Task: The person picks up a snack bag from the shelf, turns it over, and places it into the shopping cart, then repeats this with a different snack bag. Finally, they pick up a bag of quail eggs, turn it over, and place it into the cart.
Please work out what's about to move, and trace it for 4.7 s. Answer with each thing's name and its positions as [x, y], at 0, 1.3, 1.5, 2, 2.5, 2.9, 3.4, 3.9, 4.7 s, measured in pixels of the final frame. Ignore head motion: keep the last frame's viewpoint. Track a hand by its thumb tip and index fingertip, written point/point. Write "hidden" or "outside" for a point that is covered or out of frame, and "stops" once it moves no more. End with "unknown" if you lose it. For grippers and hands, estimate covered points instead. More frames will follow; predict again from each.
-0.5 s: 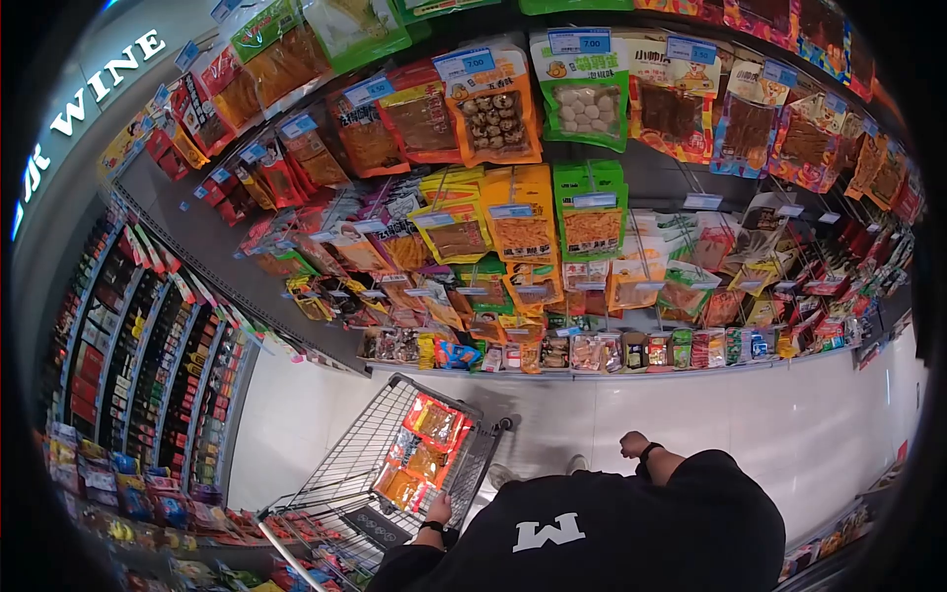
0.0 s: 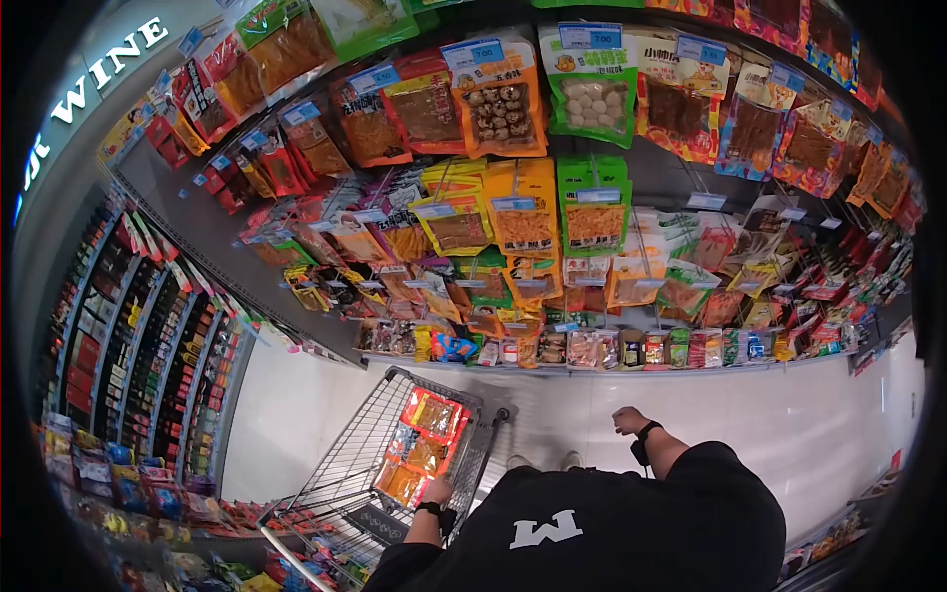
orange bag of quail eggs: [499, 102] [512, 105] [514, 110] [514, 120] [523, 145] [487, 204] [402, 277] [343, 365] [320, 416]
left hand: [448, 481]/[448, 474] [473, 130]/[452, 117] [473, 128]/[455, 120] [467, 121]/[478, 123] [461, 154]/[476, 156] [407, 230]/[425, 229] [332, 311]/[347, 306] [322, 382]/[325, 382] [312, 442]/[311, 437]
right hand: [613, 423]/[612, 424] [538, 125]/[550, 104] [531, 113]/[537, 107] [521, 111]/[519, 121] [518, 141]/[514, 147] [447, 221]/[450, 217] [362, 292]/[364, 289] [340, 353]/[332, 356] [329, 414]/[313, 410]

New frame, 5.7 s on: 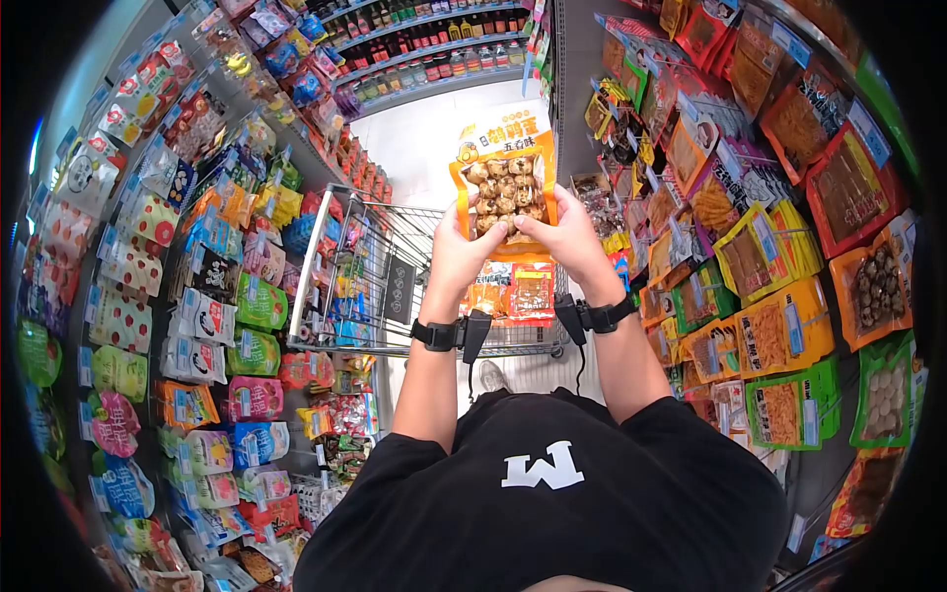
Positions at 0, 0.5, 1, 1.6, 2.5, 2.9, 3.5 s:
orange bag of quail eggs: [505, 181] [500, 184] [506, 186] [516, 184] [528, 180] [531, 168] [590, 226]
left hand: [505, 223]/[485, 194] [503, 233]/[480, 198] [481, 213]/[479, 194] [497, 214]/[490, 194] [516, 225]/[504, 189] [529, 219]/[518, 189] [531, 233]/[524, 215]

